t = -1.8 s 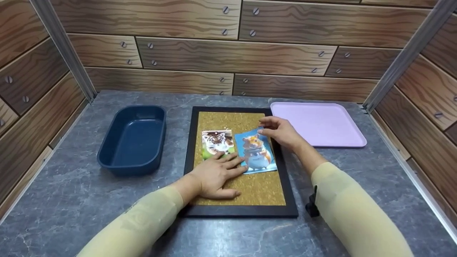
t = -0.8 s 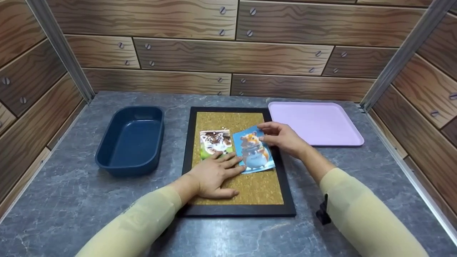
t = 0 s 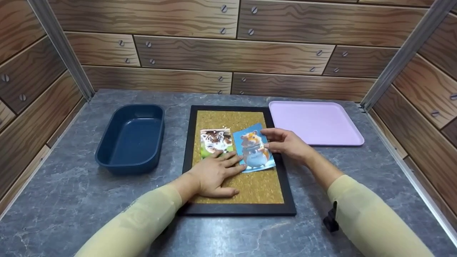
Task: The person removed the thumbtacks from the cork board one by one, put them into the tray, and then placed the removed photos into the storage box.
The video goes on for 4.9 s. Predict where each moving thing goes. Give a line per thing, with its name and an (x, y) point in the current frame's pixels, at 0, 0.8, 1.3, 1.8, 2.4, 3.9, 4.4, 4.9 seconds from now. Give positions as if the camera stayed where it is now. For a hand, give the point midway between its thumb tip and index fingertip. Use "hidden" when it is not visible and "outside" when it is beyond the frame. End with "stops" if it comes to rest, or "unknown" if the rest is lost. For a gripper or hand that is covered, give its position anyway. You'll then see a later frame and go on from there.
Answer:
blue hamster photo: (254, 148) (255, 149) (254, 150) (254, 150) (255, 149) (249, 133) (242, 130) (232, 126)
right hand: (268, 142) (268, 144) (268, 146) (269, 146) (269, 145) (267, 134) (260, 131) (251, 127)

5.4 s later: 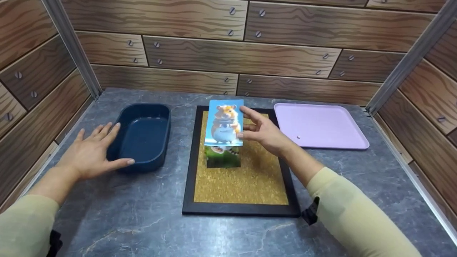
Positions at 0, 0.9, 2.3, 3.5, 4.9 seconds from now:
blue hamster photo: (225, 123) (200, 112) (169, 117) (157, 130) (149, 134)
right hand: (245, 124) (222, 115) (191, 119) (177, 130) (168, 134)

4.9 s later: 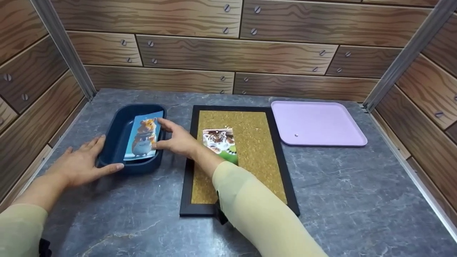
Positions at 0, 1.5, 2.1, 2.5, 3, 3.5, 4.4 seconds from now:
blue hamster photo: (144, 136) (138, 145) stops
right hand: (164, 134) (163, 133) (176, 122) (195, 113) (218, 111) (230, 113) (233, 123)

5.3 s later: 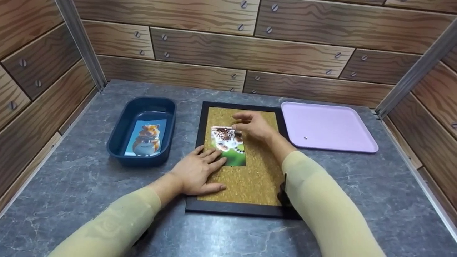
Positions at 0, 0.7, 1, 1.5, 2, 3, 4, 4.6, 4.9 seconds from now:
right hand: (240, 126) (235, 126) (234, 128) (233, 131) (233, 131) stops

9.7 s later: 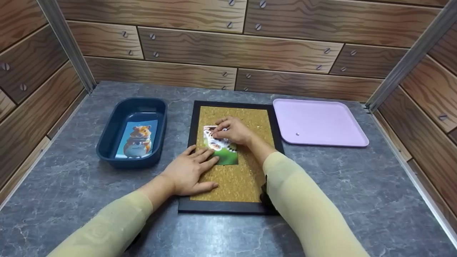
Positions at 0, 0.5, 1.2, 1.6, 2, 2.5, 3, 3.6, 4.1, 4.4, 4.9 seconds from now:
small metal thumbtack: hidden (216, 132) (229, 125) (249, 144) (249, 144) (249, 144) (247, 144) (247, 141) (250, 134) (255, 130) (266, 124)
right hand: (221, 138) (224, 136) (237, 129) (244, 128) (254, 136) (255, 143) (254, 146) (254, 144) (257, 137) (263, 132) (273, 128)

